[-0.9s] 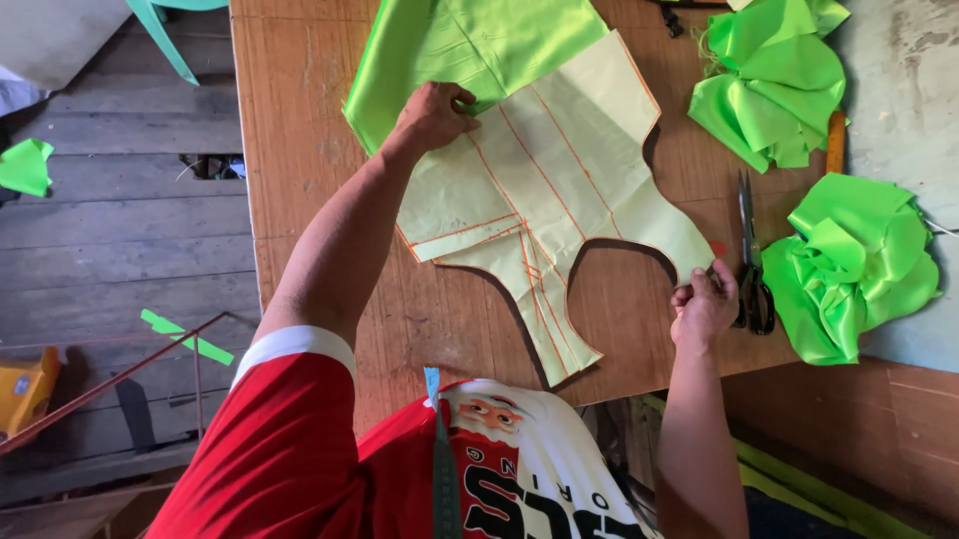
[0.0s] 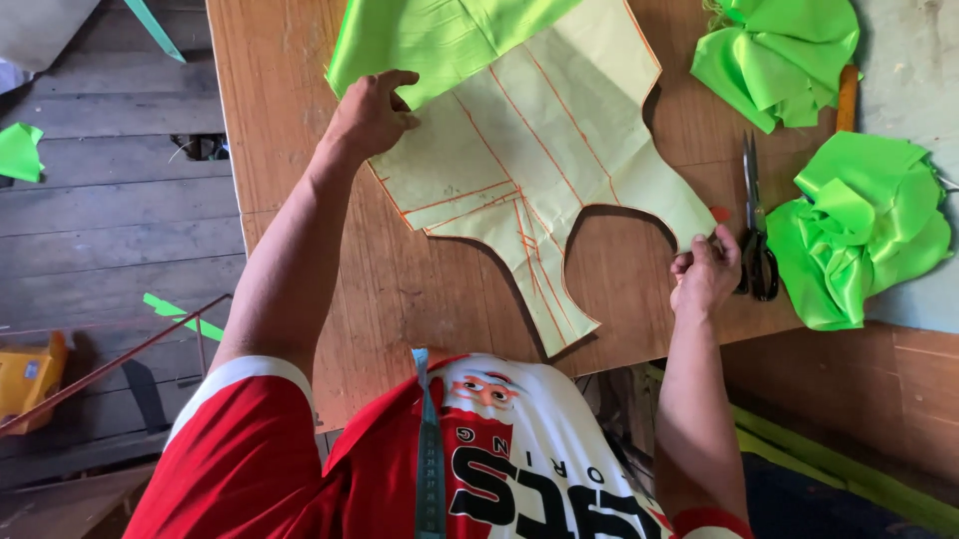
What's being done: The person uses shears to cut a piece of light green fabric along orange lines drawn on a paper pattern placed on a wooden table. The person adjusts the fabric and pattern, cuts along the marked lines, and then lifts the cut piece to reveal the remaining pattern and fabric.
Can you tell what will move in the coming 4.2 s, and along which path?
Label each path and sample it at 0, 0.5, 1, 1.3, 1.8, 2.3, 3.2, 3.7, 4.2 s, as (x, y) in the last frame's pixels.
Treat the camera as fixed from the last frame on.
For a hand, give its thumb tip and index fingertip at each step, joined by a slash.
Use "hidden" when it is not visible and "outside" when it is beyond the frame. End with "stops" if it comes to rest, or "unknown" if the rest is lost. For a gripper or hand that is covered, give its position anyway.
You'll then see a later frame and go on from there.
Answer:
pale paper pattern with orange lines: (542, 159) (558, 161) (554, 161) (555, 163) (563, 170) (555, 172) (557, 160) stops
left hand: (413, 123)/(416, 78) (437, 120)/(436, 86) (419, 129)/(415, 91) (399, 130)/(400, 93) (402, 129)/(396, 93) (398, 126)/(389, 96) (400, 133)/(395, 102) (401, 134)/(395, 103) (400, 127)/(396, 98)
right hand: (698, 237)/(717, 227) (711, 246)/(734, 234) (715, 243)/(736, 236) (710, 247)/(736, 235) (744, 219)/(764, 204) (701, 252)/(722, 240) (698, 266)/(708, 257) stops

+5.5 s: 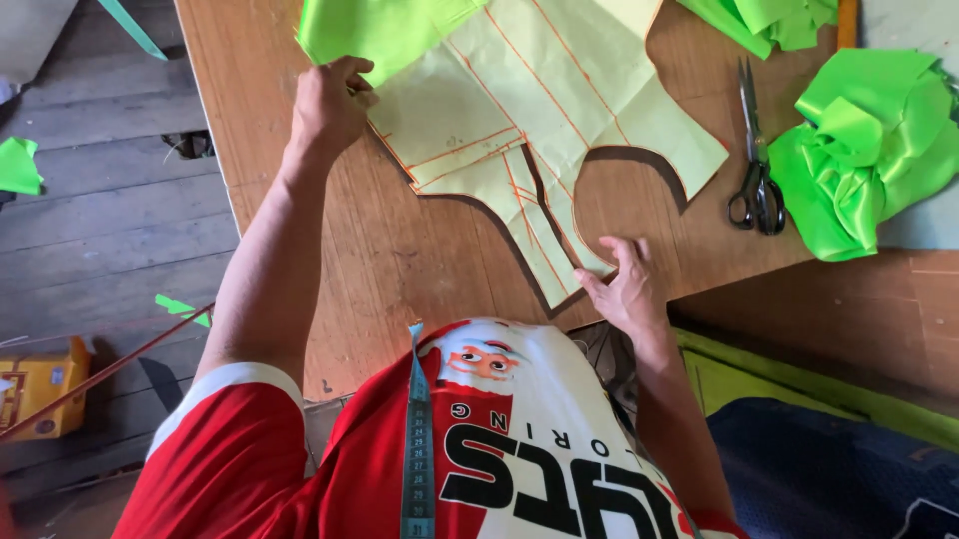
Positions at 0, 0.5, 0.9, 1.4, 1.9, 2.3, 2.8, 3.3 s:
left hand: (371, 99)/(369, 66) (371, 99)/(372, 69) (366, 91)/(370, 57) (489, 216)/(496, 175) (493, 210)/(493, 177) (411, 153)/(407, 119) (369, 107)/(345, 56) (410, 113)/(395, 113)
right hand: (577, 274)/(602, 251) (578, 275)/(603, 268) (581, 284)/(599, 255) (587, 279)/(597, 260) (592, 274)/(599, 264) (595, 268)/(601, 261) (592, 272)/(601, 261) (540, 291)/(560, 266)

